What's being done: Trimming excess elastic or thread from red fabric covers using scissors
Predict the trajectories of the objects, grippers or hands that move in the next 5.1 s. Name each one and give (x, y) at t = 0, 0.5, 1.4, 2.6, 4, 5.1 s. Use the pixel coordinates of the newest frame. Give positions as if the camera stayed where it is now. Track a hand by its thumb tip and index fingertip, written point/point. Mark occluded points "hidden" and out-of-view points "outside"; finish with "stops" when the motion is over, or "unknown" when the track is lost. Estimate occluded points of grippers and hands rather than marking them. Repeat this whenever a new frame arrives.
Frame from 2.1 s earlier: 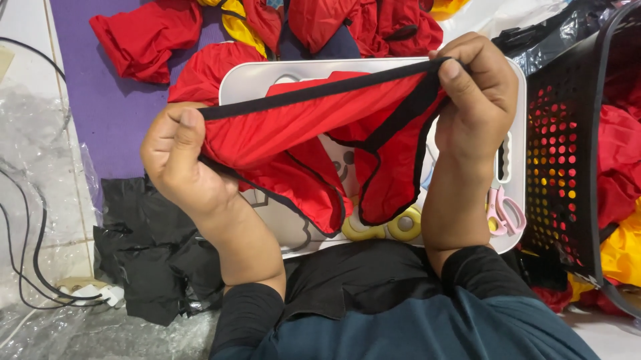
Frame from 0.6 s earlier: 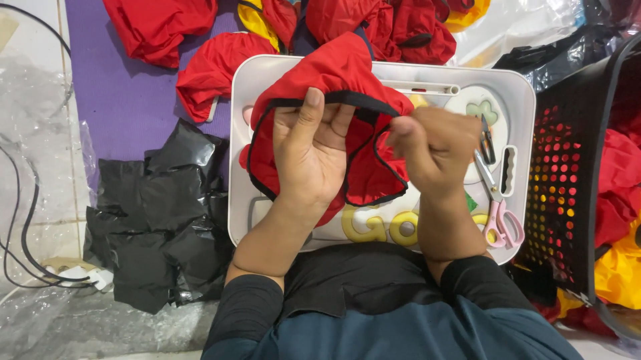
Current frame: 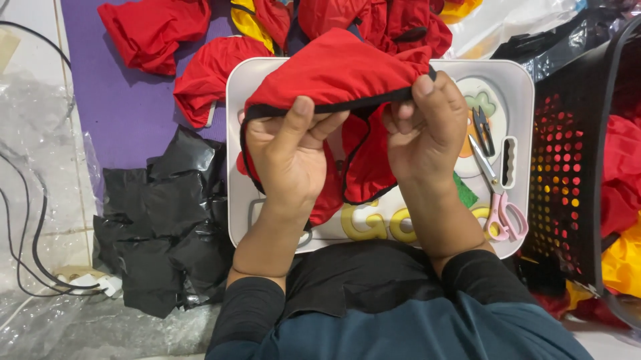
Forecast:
red fabric cover with black elastic trim: (339, 105) (344, 99) (343, 119) (306, 168) (297, 168) (309, 165)
black thread snips: (483, 131) (483, 131) (483, 131) (472, 127) (359, 111) (380, 104)
left hand: (303, 105)/(296, 95) (318, 101)/(327, 101) (362, 132)/(369, 116) (317, 133)/(320, 127) (305, 121)/(314, 105) (314, 121)/(323, 107)
right hand: (428, 77)/(424, 100) (435, 79)/(422, 98) (376, 120)/(382, 112) (482, 121)/(496, 107) (351, 123)/(346, 91) (375, 111)/(366, 87)

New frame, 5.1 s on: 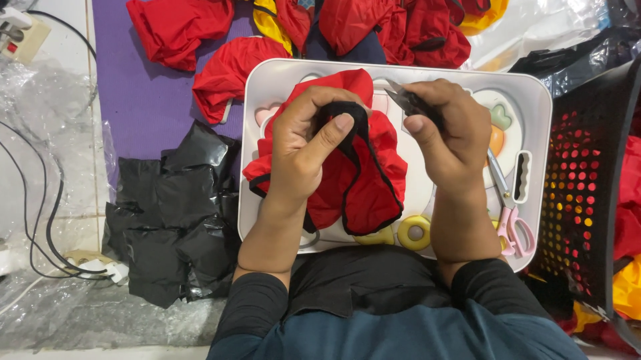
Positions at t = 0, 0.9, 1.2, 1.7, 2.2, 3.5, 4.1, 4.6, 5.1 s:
black thread snips: (415, 105) (389, 120) (400, 118) (402, 118) (409, 116) (396, 112) (424, 99) (421, 115) (387, 112)
left hand: (350, 117)/(359, 104) (363, 127)/(365, 111) (364, 125)/(368, 112) (361, 120)/(365, 109) (363, 119)/(366, 111) (364, 115)/(368, 107) (357, 123)/(360, 107) (368, 113)/(374, 106) (354, 108)/(360, 102)
right hand: (409, 111)/(401, 88) (384, 125)/(381, 101) (394, 125)/(392, 93) (391, 122)/(391, 93) (406, 121)/(403, 93) (388, 115)/(388, 91) (417, 116)/(421, 86) (392, 109)/(390, 101) (377, 121)/(387, 93)

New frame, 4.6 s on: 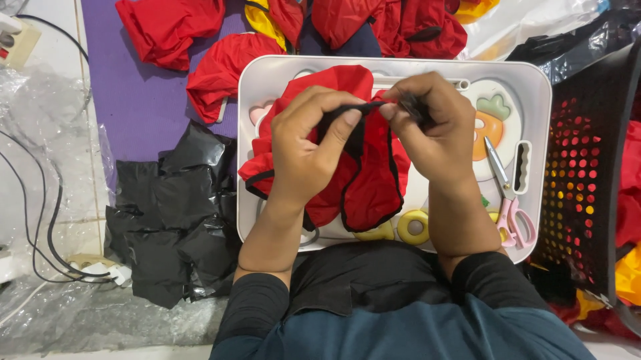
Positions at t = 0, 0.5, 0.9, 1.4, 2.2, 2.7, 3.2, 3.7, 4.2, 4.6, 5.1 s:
black thread snips: (415, 108) (380, 106) (380, 110) (383, 113) (405, 105) (411, 108) (410, 105) (402, 107) (389, 109) stops
left hand: (359, 108)/(365, 100) (345, 103)/(351, 96) (348, 106)/(353, 100) (349, 107)/(355, 100) (349, 109)/(348, 102) (360, 108)/(352, 122) (381, 120)/(382, 93) (363, 110)/(355, 94) stops
right hand: (386, 102)/(383, 94) (369, 115)/(380, 85) (372, 118)/(380, 93) (368, 122)/(382, 93) (392, 117)/(409, 94) (377, 115)/(384, 101) (383, 110)/(384, 102) (386, 123)/(398, 90) (382, 127)/(393, 96) (379, 124)/(392, 94) (383, 122)/(395, 99)

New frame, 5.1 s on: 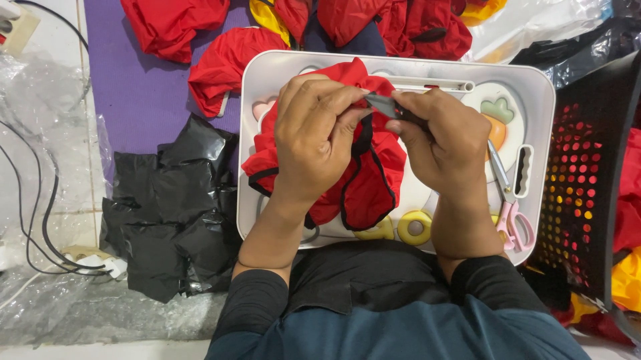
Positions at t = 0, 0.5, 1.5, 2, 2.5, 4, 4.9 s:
red fabric cover with black elastic trim: (353, 158) (350, 155) (355, 150) (365, 145) (354, 147) (375, 114) (366, 123)
black thread snips: (397, 109) (415, 102) (439, 114) (440, 115) (436, 89) (487, 101) (447, 91)
left hand: (368, 108)/(366, 93) (369, 110)/(359, 93) (385, 128)/(364, 97) (368, 117)/(365, 112) (358, 113)/(358, 121) (329, 99)/(332, 93) (332, 110)/(336, 93)
right hand: (387, 121)/(400, 98) (391, 115)/(414, 86) (409, 114)/(412, 107) (408, 111)/(418, 99) (416, 102)/(415, 103) (454, 78)/(449, 78) (428, 76)/(420, 68)

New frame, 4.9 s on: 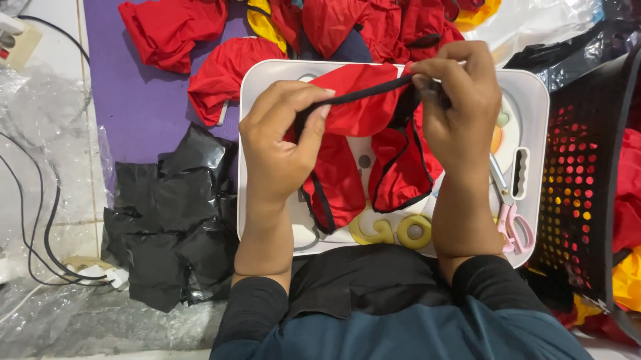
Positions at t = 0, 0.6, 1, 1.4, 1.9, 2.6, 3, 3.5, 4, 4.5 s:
red fabric cover with black elastic trim: (361, 125) (367, 117) (370, 113) (370, 124) (373, 123) (377, 119) (378, 108) (377, 113) stops
black thread snips: (439, 92) (429, 150) (444, 143) (491, 106) (510, 81) (407, 151) (449, 132) (512, 130) (524, 95) (486, 99)
left hand: (326, 113)/(330, 96) (319, 108)/(327, 136) (325, 116)/(314, 135) (316, 111)/(320, 117) (316, 113)/(320, 118) (365, 117)/(370, 109) (307, 110)/(305, 121) (337, 122)/(338, 117) (336, 121)/(340, 108) (329, 120)/(338, 101)
right hand: (420, 78)/(412, 70) (429, 91)/(429, 103) (456, 83)/(461, 104) (451, 89)/(452, 86) (473, 64)/(476, 66) (374, 120)/(391, 101) (430, 85)/(452, 79) (468, 109)/(461, 109) (464, 86)/(461, 90) (450, 66)/(453, 73)

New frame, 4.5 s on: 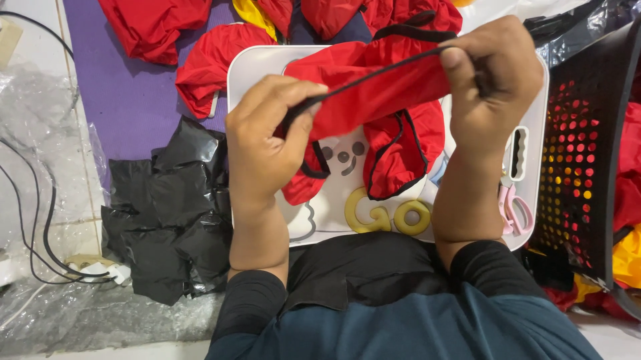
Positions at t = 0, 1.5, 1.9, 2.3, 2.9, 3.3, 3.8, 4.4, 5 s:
red fabric cover with black elastic trim: (366, 102) (372, 99) (372, 108) (370, 104) (376, 100) (358, 86) (354, 106) (354, 110) (361, 105)
black thread snips: (484, 82) (465, 140) (492, 105) (500, 109) (525, 158) (475, 103) (520, 58) (482, 81) (405, 136)
left hand: (316, 112)/(323, 92) (331, 116)/(332, 102) (307, 116)/(313, 122) (311, 118)/(314, 98) (288, 97)/(242, 124) (245, 68)/(242, 50) (219, 93)/(230, 100) (274, 112)/(263, 100) (338, 107)/(343, 105)
right hand: (444, 47)/(448, 55) (458, 82)/(469, 102) (438, 89)/(444, 80) (458, 67)/(468, 63) (511, 98)/(521, 86) (449, 35)/(464, 57) (473, 57)/(471, 50) (436, 70)/(439, 67) (387, 91)/(398, 91)

